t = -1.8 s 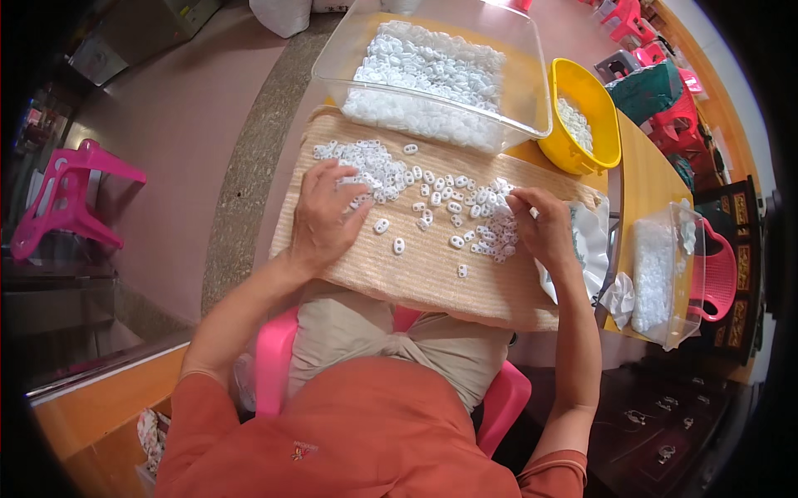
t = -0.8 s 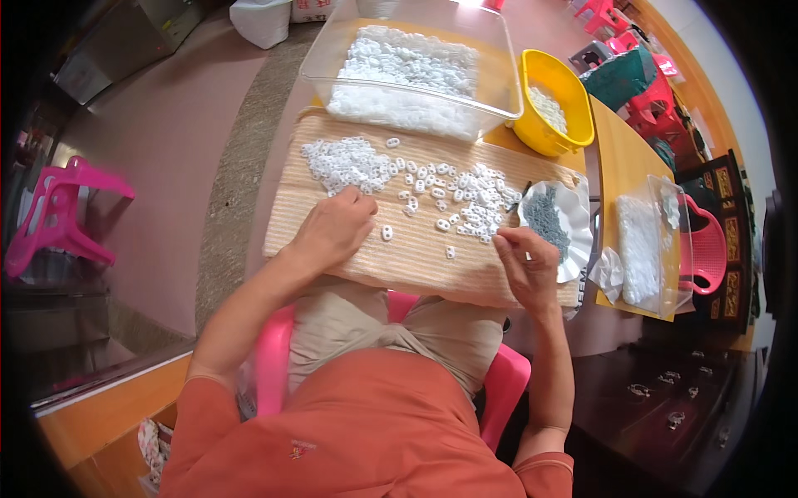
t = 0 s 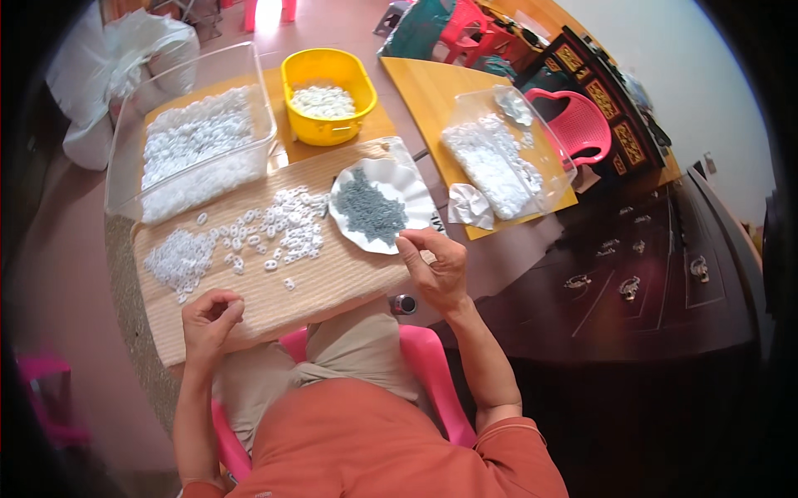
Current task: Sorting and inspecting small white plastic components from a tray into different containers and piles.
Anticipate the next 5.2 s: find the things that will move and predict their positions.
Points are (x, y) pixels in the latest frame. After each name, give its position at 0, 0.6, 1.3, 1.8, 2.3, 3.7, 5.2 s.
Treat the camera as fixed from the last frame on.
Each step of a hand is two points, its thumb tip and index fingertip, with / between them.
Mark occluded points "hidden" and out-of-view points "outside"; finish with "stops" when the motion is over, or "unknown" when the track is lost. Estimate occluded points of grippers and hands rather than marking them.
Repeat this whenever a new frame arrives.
left hand: (239, 305)/(238, 299) (319, 344)/(319, 338) (323, 360)/(323, 354) (325, 357)/(325, 354) (321, 349)/(321, 346) (318, 345)/(317, 345) (315, 345)/(314, 343)
right hand: (398, 245)/(399, 239) (508, 269)/(515, 262) unknown

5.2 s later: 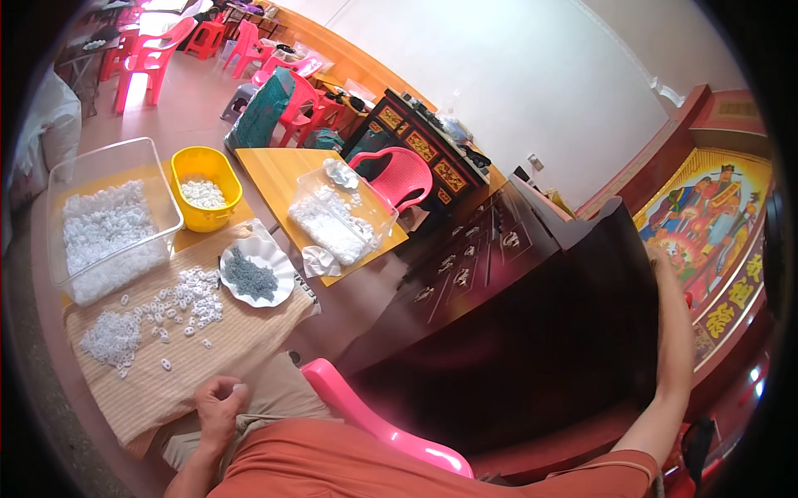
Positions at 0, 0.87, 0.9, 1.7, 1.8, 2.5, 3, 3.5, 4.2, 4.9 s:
blue-handled folding knife: hidden hidden hidden (661, 185) (680, 177) (201, 344) (203, 343) (211, 343) (222, 342) (222, 344)
left hand: (241, 388)/(240, 388) (241, 388)/(239, 389) (241, 389)/(239, 389) (238, 386)/(239, 381) (240, 384)/(241, 378) (210, 365)/(213, 359) (203, 357)/(204, 365) (190, 362)/(185, 365) (164, 359)/(165, 348) (171, 364)/(169, 354)
right hand: (632, 233)/(620, 233) (634, 238)/(626, 234) (633, 238)/(626, 234) (656, 192)/(653, 197) (665, 177)/(658, 182) (201, 349)/(201, 355) (199, 340)/(200, 351) (214, 349)/(202, 347) (213, 345)/(219, 343) (209, 344)/(216, 350)

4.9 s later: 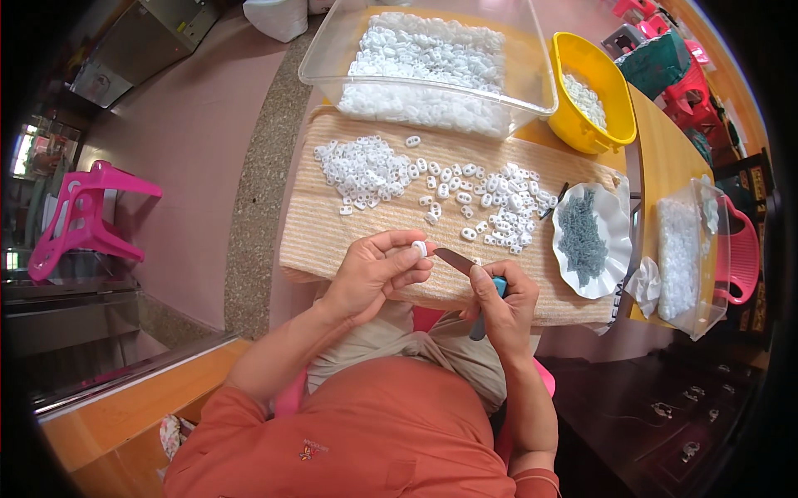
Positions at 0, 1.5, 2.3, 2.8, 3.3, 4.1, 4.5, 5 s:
white oval two-hole plastic shell: (419, 249) (418, 252) (416, 252) (421, 255) (417, 254) (413, 256) (428, 272) (461, 324)
blue-handled folding knife: (490, 283) (457, 285) (453, 280) (476, 286) (445, 288) (452, 315) (462, 315) (512, 371)
left hand: (412, 250)/(421, 236) (417, 257)/(422, 243) (415, 258)/(420, 244) (417, 260)/(422, 247) (416, 259)/(421, 249) (416, 259)/(417, 249) (431, 279)/(434, 268) (462, 326)/(465, 318)
right hand: (477, 270)/(478, 281) (450, 286)/(456, 287) (451, 286)/(457, 288) (458, 283)/(463, 291) (450, 291)/(458, 292) (439, 312)/(455, 306) (430, 315)/(445, 301) (483, 352)/(494, 349)

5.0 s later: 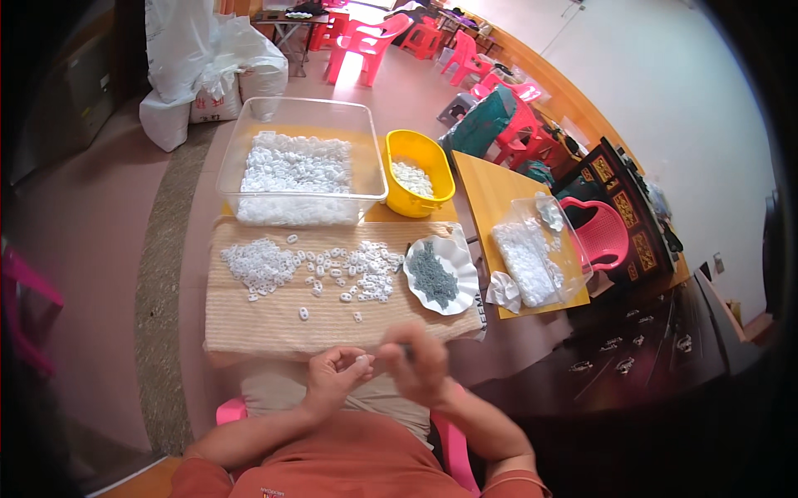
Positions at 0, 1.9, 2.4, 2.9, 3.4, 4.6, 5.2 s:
white oval two-hole plastic shell: (363, 359) hidden (316, 345) (332, 330) hidden hidden (310, 316)
left hand: (365, 359)/(365, 355) (360, 358)/(362, 353) (331, 336)/(342, 331) (324, 328)/(327, 324) (326, 327)/(328, 323) (318, 319)/(319, 318) (303, 311)/(304, 311)

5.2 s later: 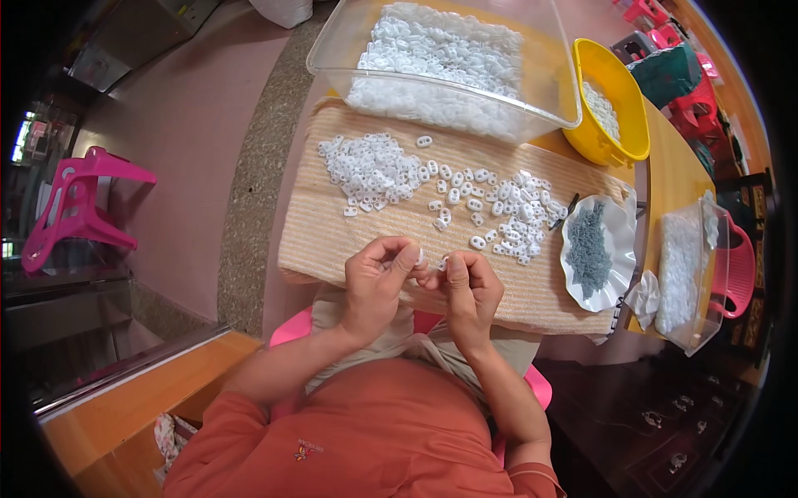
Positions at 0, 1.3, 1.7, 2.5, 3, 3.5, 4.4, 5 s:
left hand: (411, 249)/(414, 247) (429, 264)/(427, 259) (429, 263)/(429, 257) (425, 263)/(428, 257) (410, 257)/(423, 244) (415, 267)/(425, 249) (423, 275)/(430, 257) (421, 274)/(427, 256)

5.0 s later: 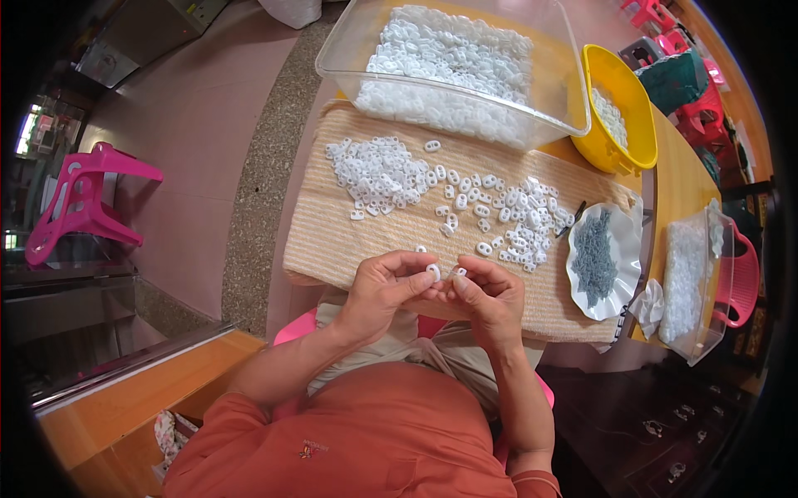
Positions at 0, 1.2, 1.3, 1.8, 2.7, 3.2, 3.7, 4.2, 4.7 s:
white oval two-hole plastic shell: (433, 273) (438, 279) (438, 279) (438, 280) (440, 283) (444, 287) (448, 294) (449, 282) (448, 277)
small white plastic insert: (460, 273) (456, 277) (456, 277) (456, 279) (452, 284) (452, 291) hidden hidden hidden
left hand: (428, 279)/(435, 261) (431, 282)/(439, 267) (431, 283)/(439, 267) (430, 287)/(437, 268) (434, 290)/(441, 272) (436, 288)/(439, 282) (436, 292)/(439, 289) (441, 289)/(442, 282) (441, 287)/(444, 275)
right hand: (457, 281)/(456, 266) (460, 288)/(460, 268) (460, 288)/(460, 268) (460, 287)/(460, 269) (455, 293)/(455, 274) (443, 302)/(450, 288) (441, 302)/(442, 295) (450, 293)/(450, 282) (453, 287)/(452, 280)

